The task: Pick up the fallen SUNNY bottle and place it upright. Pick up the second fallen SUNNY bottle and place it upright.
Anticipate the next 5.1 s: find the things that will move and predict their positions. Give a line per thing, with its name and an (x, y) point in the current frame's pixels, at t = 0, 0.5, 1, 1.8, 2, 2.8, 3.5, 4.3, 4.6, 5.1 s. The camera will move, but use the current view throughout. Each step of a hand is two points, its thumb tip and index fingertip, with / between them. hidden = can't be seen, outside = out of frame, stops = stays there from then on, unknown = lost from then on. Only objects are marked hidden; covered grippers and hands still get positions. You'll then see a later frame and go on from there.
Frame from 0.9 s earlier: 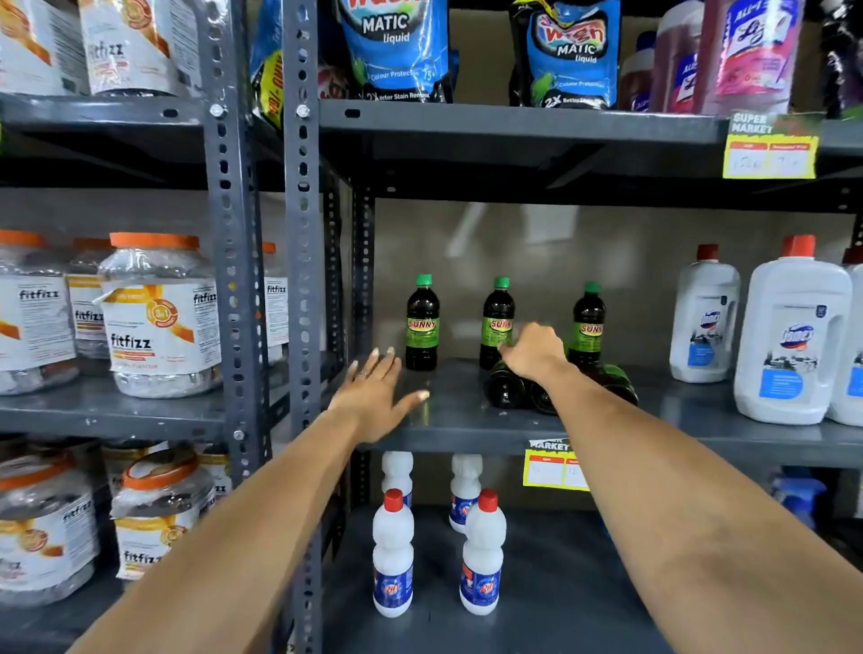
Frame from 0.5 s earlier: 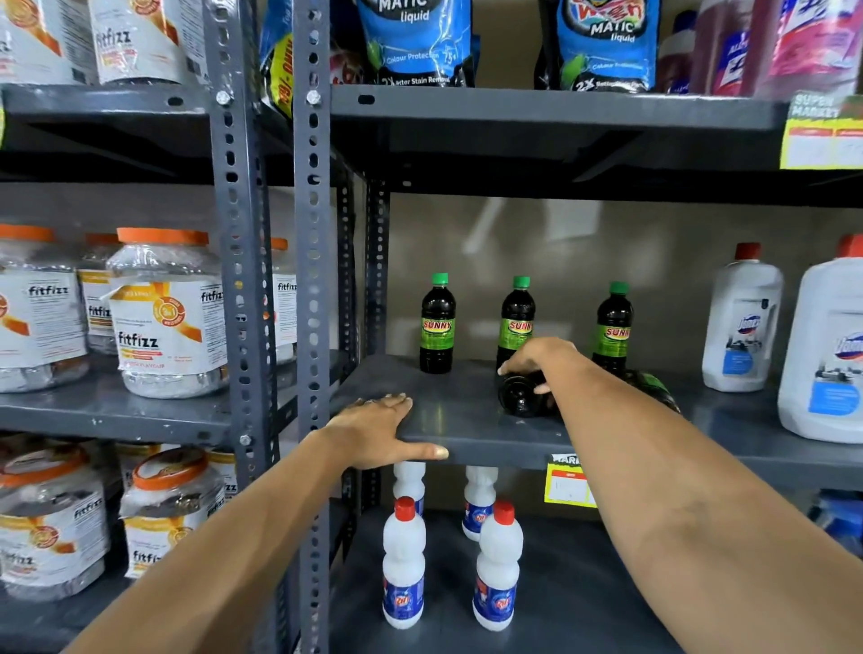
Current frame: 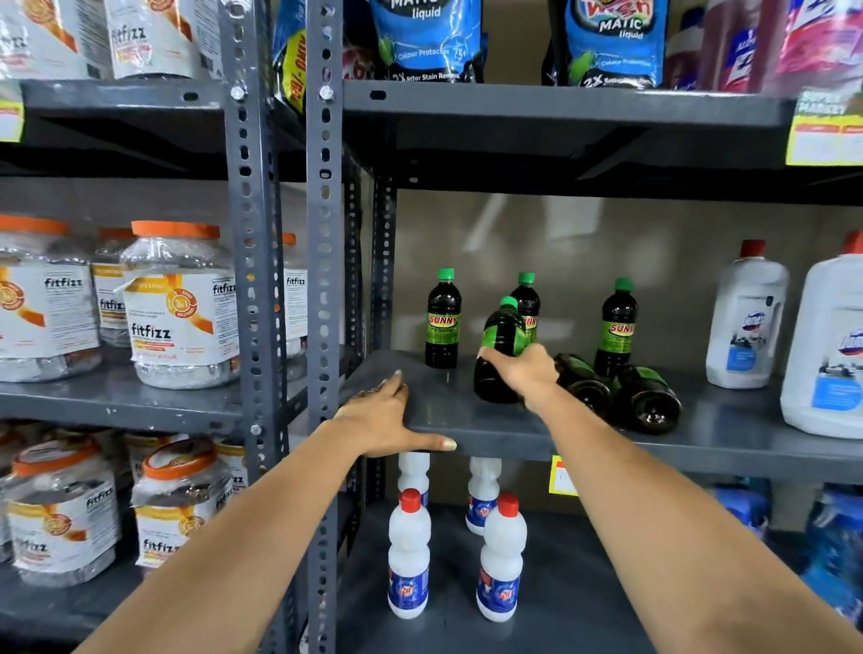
dark SUNNY bottle with green cap: (502, 353) (460, 342) (459, 339) (448, 338) stops
dark SUNNY bottle with green cap: (583, 384) (583, 384) (583, 384) (583, 384) (583, 384) (583, 384) (549, 345) (536, 343) stops
left hand: (451, 446)/(405, 381) (453, 444)/(404, 388) (453, 443)/(402, 388) (454, 443)/(407, 388) (454, 442)/(406, 389) (493, 450)/(452, 403) (504, 455)/(461, 403) (505, 455)/(461, 403) (506, 455)/(462, 401) (519, 430)/(467, 398)
right hand: (481, 347)/(508, 356) (444, 368)/(472, 350) (443, 383)/(466, 355) (446, 382)/(463, 348) (443, 378)/(460, 349) (565, 364)/(584, 367) (540, 355)/(535, 359) (521, 387)/(535, 357) stops

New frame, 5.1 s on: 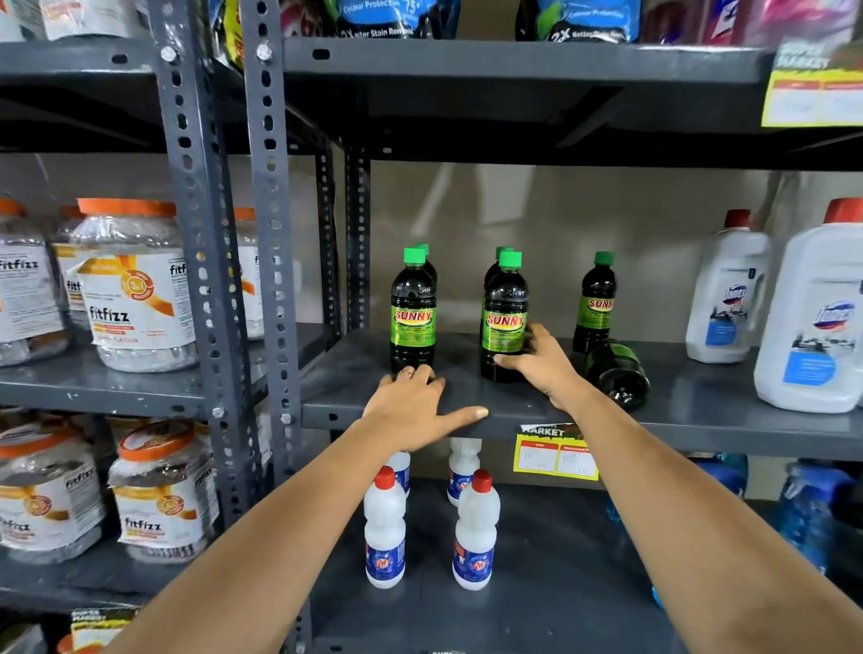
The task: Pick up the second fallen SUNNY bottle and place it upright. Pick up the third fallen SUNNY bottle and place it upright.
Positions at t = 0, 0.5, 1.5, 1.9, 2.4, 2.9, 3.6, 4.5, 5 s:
dark SUNNY bottle with green cap: (504, 320) (504, 318) (504, 318) (504, 318) (504, 318) (504, 318) (507, 315) (524, 324) (516, 326)
dark SUNNY bottle with green cap: (616, 372) (616, 372) (627, 326) (627, 327) (624, 325) (621, 326) (624, 326) (631, 332) (631, 332)
left hand: (481, 409)/(437, 377) (499, 398)/(477, 397) (581, 414)/(549, 382) (585, 415)/(549, 380) (591, 416)/(549, 383) (586, 415)/(549, 382) (525, 368)/(466, 344) (545, 381)/(496, 366) (419, 435)/(360, 370)
right hand: (493, 361)/(510, 333) (538, 310)/(546, 292) (613, 339)/(622, 318) (608, 353)/(627, 328) (611, 367)/(629, 326) (606, 365)/(627, 329) (604, 365)/(622, 337) (633, 332)/(671, 325) (426, 357)/(425, 334)

